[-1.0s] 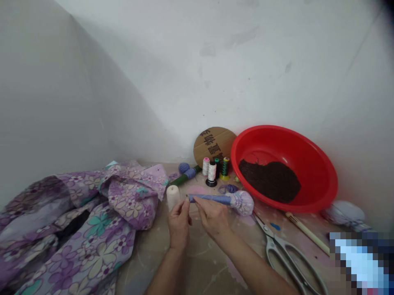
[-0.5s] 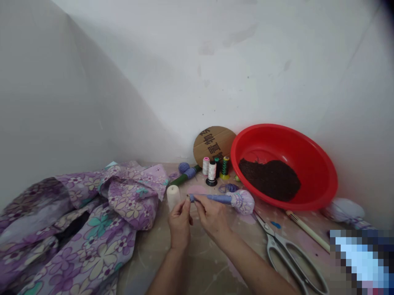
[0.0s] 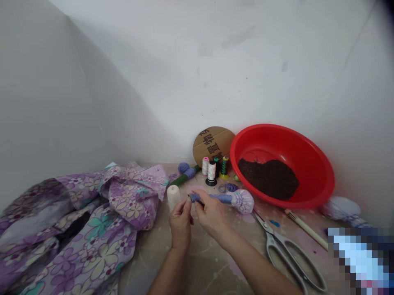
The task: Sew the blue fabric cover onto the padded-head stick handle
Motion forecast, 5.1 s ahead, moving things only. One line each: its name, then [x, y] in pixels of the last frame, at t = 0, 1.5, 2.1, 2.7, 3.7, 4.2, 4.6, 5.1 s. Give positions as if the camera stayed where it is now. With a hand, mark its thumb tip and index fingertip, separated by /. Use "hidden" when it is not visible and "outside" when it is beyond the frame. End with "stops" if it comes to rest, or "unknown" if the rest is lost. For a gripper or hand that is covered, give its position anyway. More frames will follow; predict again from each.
padded-head stick with blue fabric handle: [222, 198] [220, 200] [210, 202] [219, 200] [216, 199] [218, 200] [223, 198] [222, 198]
sewing needle with thread: [192, 193] [215, 157] [193, 193] [198, 180] [206, 171] [215, 173] [200, 199] [196, 200]
right hand: [198, 204]/[192, 191] [216, 160]/[215, 160] [194, 192]/[196, 194] [204, 182]/[199, 180] [208, 172]/[208, 177] [217, 176]/[214, 174] [204, 201]/[198, 201] [203, 206]/[195, 200]

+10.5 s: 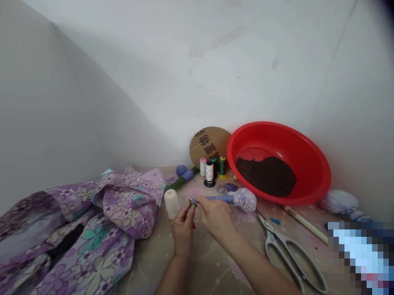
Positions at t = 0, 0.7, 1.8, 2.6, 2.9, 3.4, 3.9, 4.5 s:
padded-head stick with blue fabric handle: [223, 198] [222, 200] [221, 201] [223, 201] [216, 202] [220, 202] stops
sewing needle with thread: [194, 200] [189, 198] [245, 147] [199, 201] [204, 191] [231, 169] [219, 179] [211, 197]
right hand: [200, 205]/[196, 203] [206, 196]/[200, 193] [247, 148]/[243, 148] [200, 205]/[201, 201] [205, 192]/[208, 196] [225, 170]/[228, 178] [221, 180]/[224, 185] [214, 207]/[211, 199]

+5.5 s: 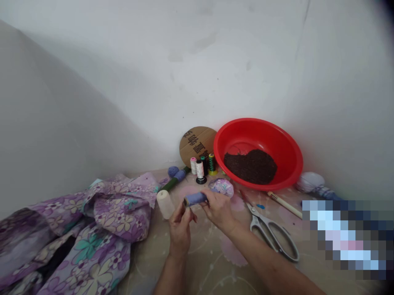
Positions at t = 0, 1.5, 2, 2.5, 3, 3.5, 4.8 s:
sewing needle with thread: [203, 193] [199, 203] [192, 205] [193, 207] [190, 210] stops
left hand: [189, 209]/[189, 198] [187, 210]/[187, 211] [187, 211]/[188, 210] [180, 209]/[187, 214] stops
right hand: [202, 201]/[202, 193] [202, 204]/[201, 210] [197, 205]/[194, 207] [197, 208]/[194, 212] [195, 213]/[189, 211] [194, 214]/[187, 209] [193, 213]/[187, 213]

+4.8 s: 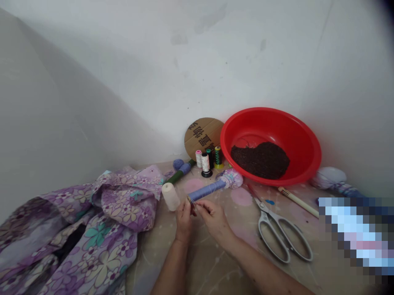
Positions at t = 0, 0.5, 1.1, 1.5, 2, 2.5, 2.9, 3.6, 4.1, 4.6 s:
sewing needle with thread: [193, 203] [193, 204] [194, 204] [194, 202] [195, 198] [197, 189] [187, 191] [202, 172] [197, 185] [222, 165]
right hand: [198, 207]/[192, 207] [199, 207]/[192, 206] [200, 207]/[192, 212] [199, 205]/[194, 211] [199, 203]/[197, 200] [202, 192]/[198, 192] [188, 191]/[188, 194] [207, 174]/[204, 172] [197, 186]/[199, 189] [224, 166]/[222, 165]

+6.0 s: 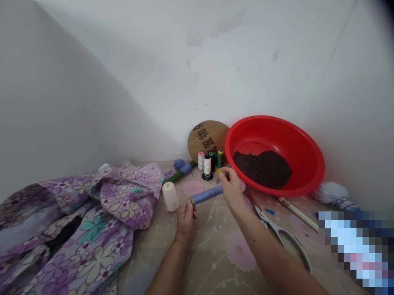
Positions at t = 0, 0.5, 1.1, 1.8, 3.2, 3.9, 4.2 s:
sewing needle with thread: [219, 170] [202, 197] [197, 201] stops
right hand: [221, 174]/[221, 172] [206, 199]/[202, 200] [207, 206]/[198, 201] [208, 206]/[198, 200] [205, 206]/[197, 203] [205, 207]/[196, 201] [208, 210]/[197, 202]

